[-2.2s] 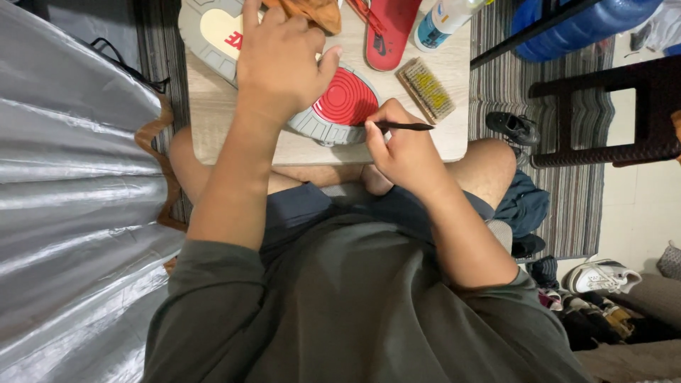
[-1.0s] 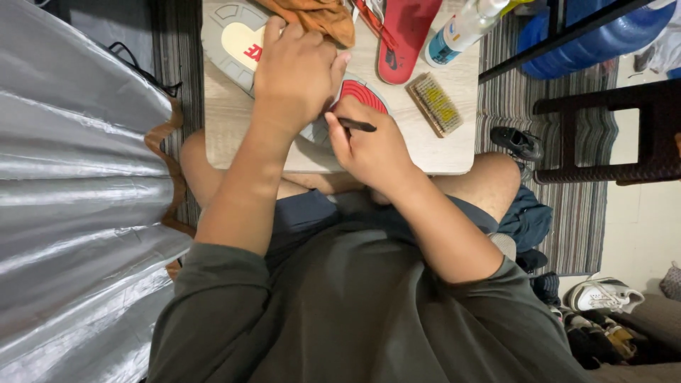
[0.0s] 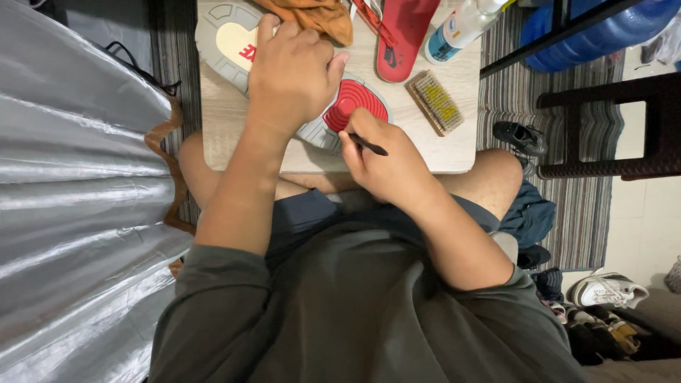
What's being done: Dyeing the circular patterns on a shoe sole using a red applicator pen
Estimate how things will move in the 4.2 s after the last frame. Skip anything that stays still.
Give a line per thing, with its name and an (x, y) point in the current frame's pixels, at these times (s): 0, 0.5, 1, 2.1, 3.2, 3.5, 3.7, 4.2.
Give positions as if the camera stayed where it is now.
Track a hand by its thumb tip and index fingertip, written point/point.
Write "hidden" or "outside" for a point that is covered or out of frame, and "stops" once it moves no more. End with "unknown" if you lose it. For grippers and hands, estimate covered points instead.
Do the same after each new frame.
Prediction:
black applicator pen: (365, 144) (354, 119) (363, 109) (381, 132) (382, 145) (406, 158) (381, 163) (391, 153)
right hand: (343, 136)/(355, 141) (337, 125)/(347, 124) (338, 120)/(346, 117) (353, 128)/(358, 130) (359, 134)/(363, 139) (379, 140)/(381, 143) (357, 142)/(359, 144) (370, 137)/(374, 143)

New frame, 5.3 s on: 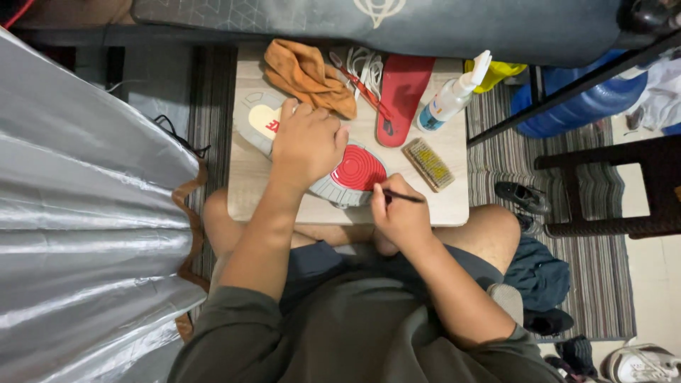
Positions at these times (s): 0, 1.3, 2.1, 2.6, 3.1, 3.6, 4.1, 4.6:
black applicator pen: (399, 196) (400, 195) (390, 200) (396, 197) (405, 193) (454, 191) (431, 206) (426, 218)
right hand: (375, 187)/(379, 191) (376, 185)/(380, 190) (372, 187)/(377, 191) (376, 186)/(381, 189) (377, 185)/(381, 187) (428, 178)/(429, 177) (418, 191)/(413, 178) (413, 203)/(407, 192)

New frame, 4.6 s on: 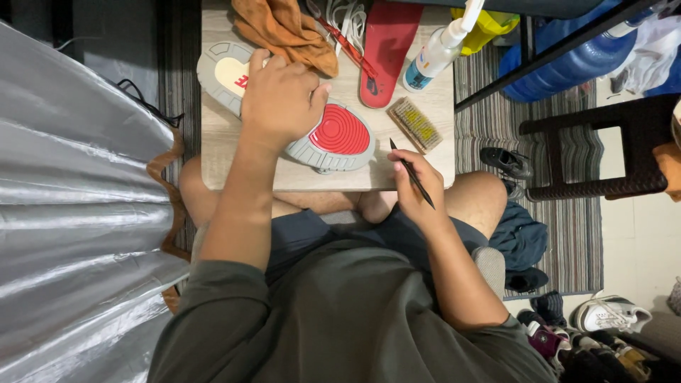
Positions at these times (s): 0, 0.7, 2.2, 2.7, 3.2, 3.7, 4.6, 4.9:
black applicator pen: (412, 174) (403, 169) (360, 148) stops
spray bottle with blue label: (437, 54) (437, 54) (443, 47) (424, 168) (367, 240) (386, 199) (388, 153) (388, 153)
right hand: (399, 164)/(393, 153) (398, 164)/(387, 155) (440, 25)/outside (421, 133)/(414, 108) (366, 226)/(354, 185) (368, 170)/(364, 160) (353, 122)/(356, 129) (352, 122)/(357, 131)

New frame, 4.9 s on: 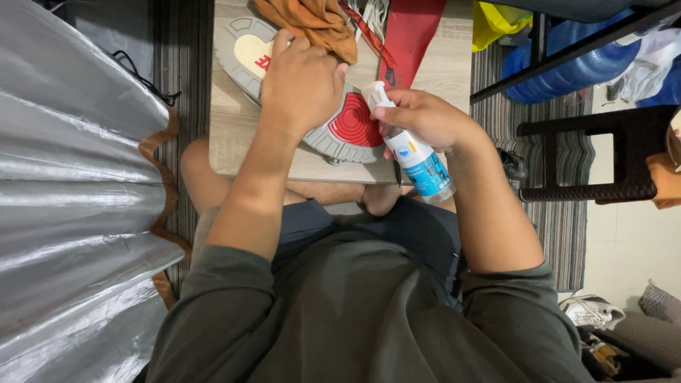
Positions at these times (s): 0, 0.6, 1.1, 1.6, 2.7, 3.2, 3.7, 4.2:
black applicator pen: (397, 170) (397, 170) (397, 170) (397, 170) (395, 145) (441, 160) (423, 116) (412, 116)
spray bottle with blue label: (409, 147) (410, 147) (471, 101) (469, 59) (463, 58) stops
right hand: (375, 112)/(378, 122) (375, 110)/(380, 121) (470, 80)/(474, 48) (483, 35)/(505, 12) (391, 163)/(400, 149) (423, 170)/(428, 166) (410, 109)/(403, 111) (419, 142)/(413, 109)

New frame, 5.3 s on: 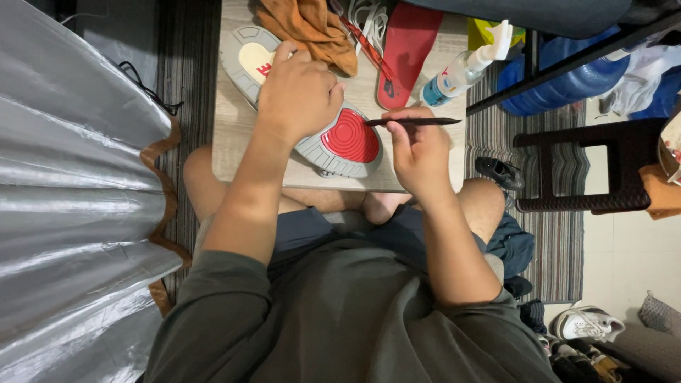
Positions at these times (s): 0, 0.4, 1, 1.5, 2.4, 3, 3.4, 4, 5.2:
black applicator pen: (413, 121) (405, 118) (405, 112) (378, 100) (402, 118) (393, 113) (370, 98) (372, 111) (389, 100)
left hand: (342, 81)/(327, 94) (342, 82)/(327, 93) (342, 83)/(328, 93) (343, 83)/(328, 91) (342, 83)/(328, 90) (340, 83)/(327, 88) (343, 85)/(328, 91) (342, 83)/(327, 91) (308, 81)/(340, 53)
right hand: (392, 122)/(393, 117) (381, 123)/(382, 117) (385, 118)/(385, 112) (365, 105)/(362, 101) (382, 112)/(371, 103) (373, 115)/(374, 109) (357, 107)/(356, 103) (357, 111)/(350, 110) (369, 107)/(367, 106)

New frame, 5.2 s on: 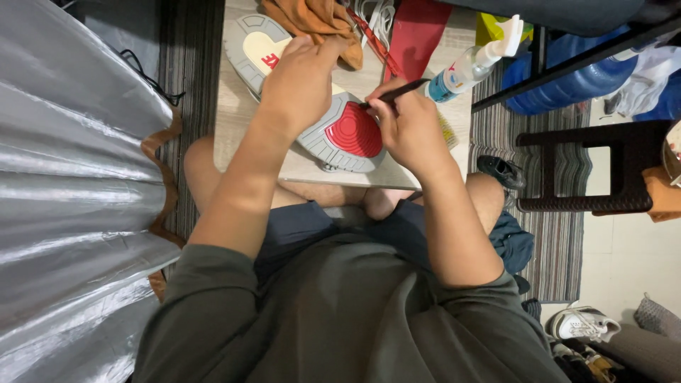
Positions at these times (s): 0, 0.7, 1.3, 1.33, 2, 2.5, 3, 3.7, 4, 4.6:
black applicator pen: (396, 93) (397, 95) (377, 91) (375, 91) (380, 103) (383, 103) (393, 109) (384, 101) (393, 112) (367, 106)
left hand: (313, 72)/(346, 44) (342, 57)/(321, 59) (340, 65)/(323, 67) stops
right hand: (375, 99)/(373, 99) (375, 98)/(373, 97) (361, 101)/(357, 103) (358, 100)/(355, 103) (357, 108)/(356, 109) (359, 109)/(355, 109) (370, 112)/(366, 115) (363, 105)/(359, 113) (368, 112)/(363, 115) (353, 110)/(351, 108)

